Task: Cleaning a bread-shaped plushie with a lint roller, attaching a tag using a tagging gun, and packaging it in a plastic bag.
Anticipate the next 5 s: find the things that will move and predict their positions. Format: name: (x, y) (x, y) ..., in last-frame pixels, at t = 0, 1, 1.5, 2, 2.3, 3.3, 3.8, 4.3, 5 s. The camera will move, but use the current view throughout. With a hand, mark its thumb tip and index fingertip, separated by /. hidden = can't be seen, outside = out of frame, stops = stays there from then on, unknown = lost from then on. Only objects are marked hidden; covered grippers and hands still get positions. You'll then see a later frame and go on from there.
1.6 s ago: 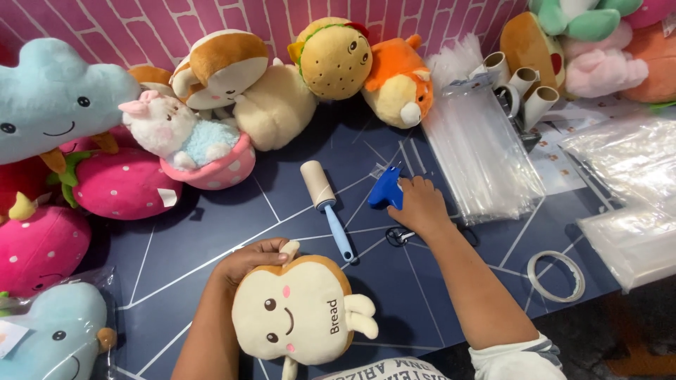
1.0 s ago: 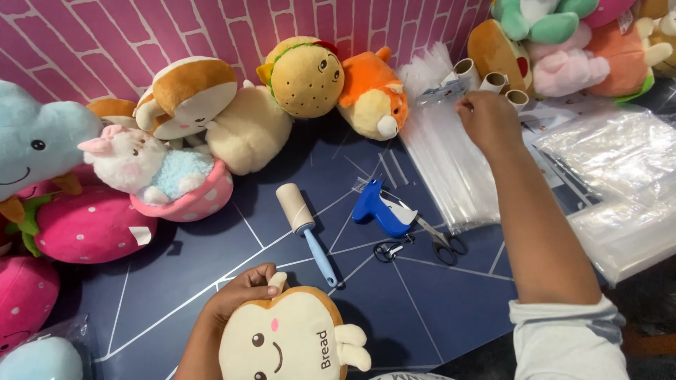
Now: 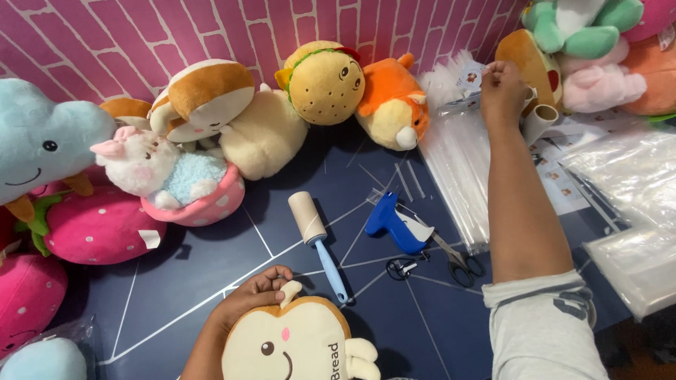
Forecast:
bread-shaped plushie with smiling face: (287, 346) (324, 371) (329, 371) (331, 371) (331, 372) outside outside outside (333, 379)
small white printed paper tag: (472, 77) (372, 270) (357, 295) (355, 308) (354, 306) (366, 302) (363, 305) (399, 243) (336, 300)
left hand: (285, 295)/(291, 280) (323, 314)/(325, 298) (329, 312)/(332, 302) (329, 307)/(329, 308) (329, 313)/(330, 303) (334, 331)/(328, 314) (335, 329)/(335, 318) (334, 325)/(332, 304) (324, 308)/(323, 296)
right hand: (490, 71)/(488, 71) (378, 264)/(358, 247) (331, 303)/(336, 300) (334, 304)/(336, 298) (337, 299)/(337, 295) (337, 312)/(335, 310) (341, 315)/(344, 314) (378, 236)/(380, 215) (342, 301)/(338, 295)

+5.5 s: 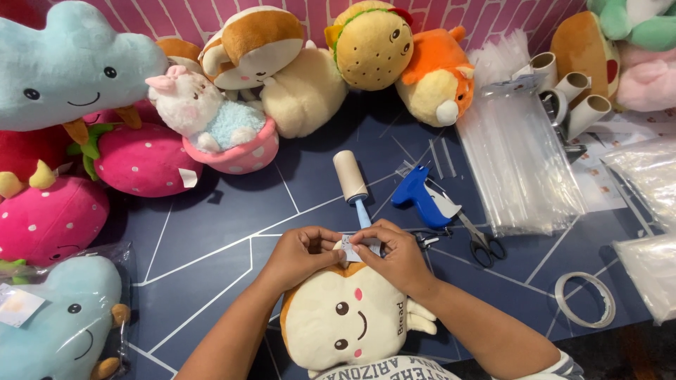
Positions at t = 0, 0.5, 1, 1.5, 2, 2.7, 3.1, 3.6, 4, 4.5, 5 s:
bread-shaped plushie with smiling face: (344, 317) (343, 317) (344, 315) (344, 316) (344, 315) (340, 313) (338, 307) (339, 305) (341, 306) (340, 302) (337, 301)
blue tagging gun: (424, 196) (417, 190) (409, 190) (384, 245) (380, 255) (363, 276) (355, 272) (357, 272) (371, 276) (358, 273) (353, 269)
small white printed paper tag: (356, 248) (357, 249) (358, 247) (352, 247) (356, 243) (352, 236) (350, 227) (353, 228) (357, 239) (356, 236) (354, 230)
left hand: (344, 258)/(343, 242) (338, 259)/(339, 238) (338, 255)/(312, 238) (338, 253)/(310, 240) (337, 252)/(309, 242) (312, 264)/(306, 251) (328, 239)/(307, 237) (334, 238)/(334, 221) (340, 248)/(341, 235) (337, 239)/(341, 234) (332, 235)/(335, 228)
right hand: (356, 248)/(353, 241) (417, 206)/(439, 183) (423, 214)/(414, 180) (390, 258)/(376, 254) (385, 271)/(376, 253) (369, 299)/(363, 252) (363, 274)/(359, 244) (367, 274)/(361, 246) (382, 295)/(369, 252) (369, 290)/(365, 250) (364, 277)/(358, 244)

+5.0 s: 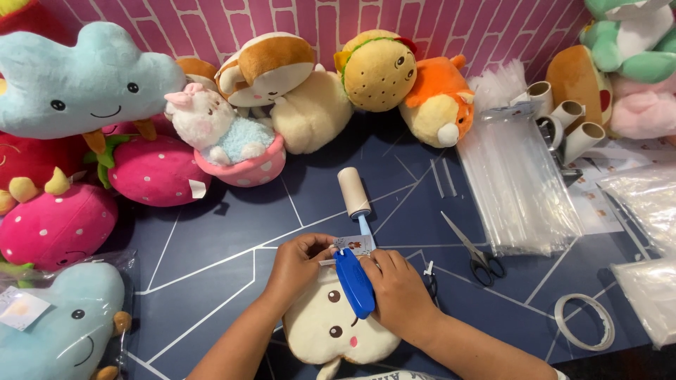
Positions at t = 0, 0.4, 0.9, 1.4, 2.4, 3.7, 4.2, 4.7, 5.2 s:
bread-shaped plushie with smiling face: (338, 315) (339, 312) (341, 305) (342, 298) (341, 300) (340, 311) (340, 309) (340, 312) (341, 306)
blue tagging gun: (355, 282) (353, 276) (361, 267) (364, 267) (363, 265) (392, 234) (416, 207) (435, 217) (435, 217)
small white printed paper tag: (356, 245) (354, 243) (356, 236) (362, 231) (358, 232) (354, 244) (358, 239) (359, 250) (366, 249)
left hand: (335, 249)/(338, 242) (333, 252)/(340, 243) (334, 248)/(342, 236) (338, 245)/(346, 233) (336, 243)/(341, 231) (340, 251)/(344, 233) (343, 247)/(345, 231) (350, 255)/(353, 237) (326, 286)/(324, 242)
right hand: (365, 292)/(360, 259) (362, 286)/(358, 256) (369, 280)/(362, 250) (368, 273)/(365, 248) (367, 267)/(360, 246) (379, 248)/(380, 251) (426, 229)/(431, 202) (376, 234)/(379, 216) (365, 261)/(362, 235)

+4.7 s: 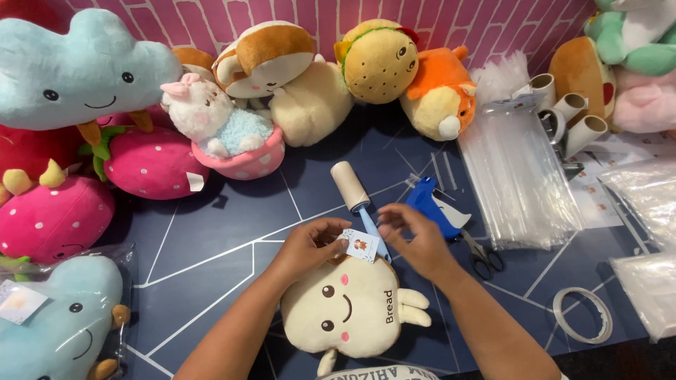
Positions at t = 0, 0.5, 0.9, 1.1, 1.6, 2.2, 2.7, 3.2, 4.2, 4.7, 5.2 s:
bread-shaped plushie with smiling face: (340, 306) (342, 301) (335, 295) (324, 262) (314, 233) (312, 227) (316, 222) stops
small white printed paper tag: (359, 245) (366, 244) (364, 231) (382, 225) (390, 230) (372, 216) (372, 214) (376, 216) (371, 228) stops
left hand: (351, 250)/(354, 232) (326, 281)/(324, 237) (297, 285)/(284, 251) (270, 251)/(251, 217) (323, 276)/(286, 234) (313, 274)/(281, 233) (265, 240)/(260, 239) (273, 239)/(269, 217) (302, 250)/(272, 225) stops
right hand: (376, 229)/(379, 211) (365, 256)/(362, 230) (360, 288)/(365, 216) (355, 274)/(385, 202) (379, 251)/(400, 202) (355, 253)/(364, 213) (350, 237)/(353, 211) (348, 239)/(356, 213) (359, 234)/(374, 213) (357, 230)/(360, 215) (348, 250)/(360, 217)

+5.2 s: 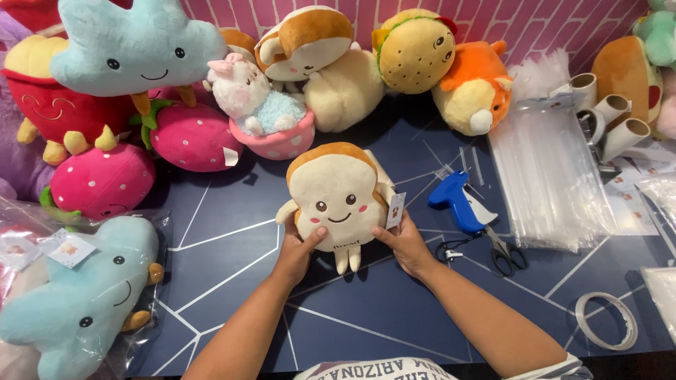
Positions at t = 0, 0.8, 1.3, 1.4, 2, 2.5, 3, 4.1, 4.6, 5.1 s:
bread-shaped plushie with smiling face: (336, 199) (325, 201) (325, 202) (327, 203) (328, 203) (333, 243) (326, 234) (318, 255) stops
small white printed paper tag: (395, 210) (393, 189) (392, 206) (387, 210) (385, 211) (390, 249) hidden (374, 293) hidden hidden
clear plastic bag: hidden hidden hidden hidden hidden hidden hidden (473, 158) (329, 323) (360, 293)
left hand: (328, 225)/(300, 200) (324, 228)/(301, 200) (326, 234)/(297, 200) (327, 234)/(296, 200) (328, 229)/(300, 201) (312, 257)/(305, 222) (314, 249)/(292, 204) (292, 237)/(283, 201) (287, 281)/(284, 224) (309, 258)/(302, 240)
right hand: (370, 229)/(383, 199) (403, 203)/(391, 204) (388, 215)/(393, 195) (379, 222)/(388, 198) (374, 222)/(387, 199) (376, 261)/(372, 211) (392, 257)/(389, 217) (504, 255)/(502, 252) outside/(364, 355) (375, 249)/(365, 217)

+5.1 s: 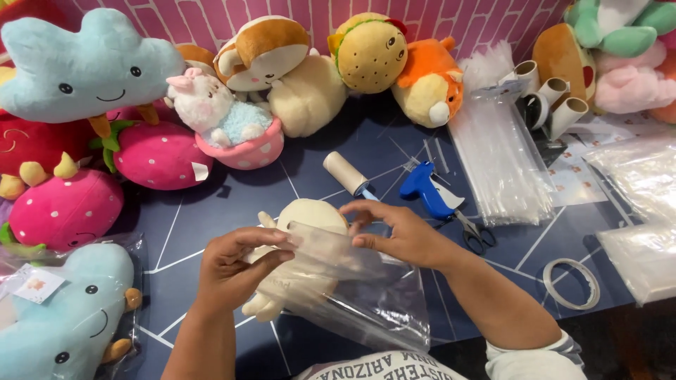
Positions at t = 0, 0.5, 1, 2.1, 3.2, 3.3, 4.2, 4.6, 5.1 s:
bread-shaped plushie with smiling face: (299, 253) (299, 253) (299, 253) (304, 256) (375, 267) (376, 267) (388, 275) (387, 275) (373, 291)
small white printed paper tag: hidden hidden hidden (359, 286) (356, 327) (381, 329) hidden hidden hidden
clear plastic bag: (343, 285) (321, 232) (303, 251) (213, 282) (237, 257) (238, 254) (236, 246) (233, 248) (248, 255)
left hand: (290, 258)/(280, 241) (246, 274)/(248, 244) (191, 299)/(202, 284) (265, 356)/(249, 325) (317, 287)/(294, 265) (299, 273)/(294, 262) (279, 250)/(289, 232) (292, 260)/(288, 237) (337, 284)/(334, 250)
right hand: (353, 242)/(341, 213) (399, 158)/(393, 158) (383, 162)/(379, 154) (322, 284)/(309, 218) (387, 281)/(367, 211) (370, 263)/(361, 193) (368, 245)/(357, 222) (389, 267)/(352, 231) (373, 281)/(337, 253)

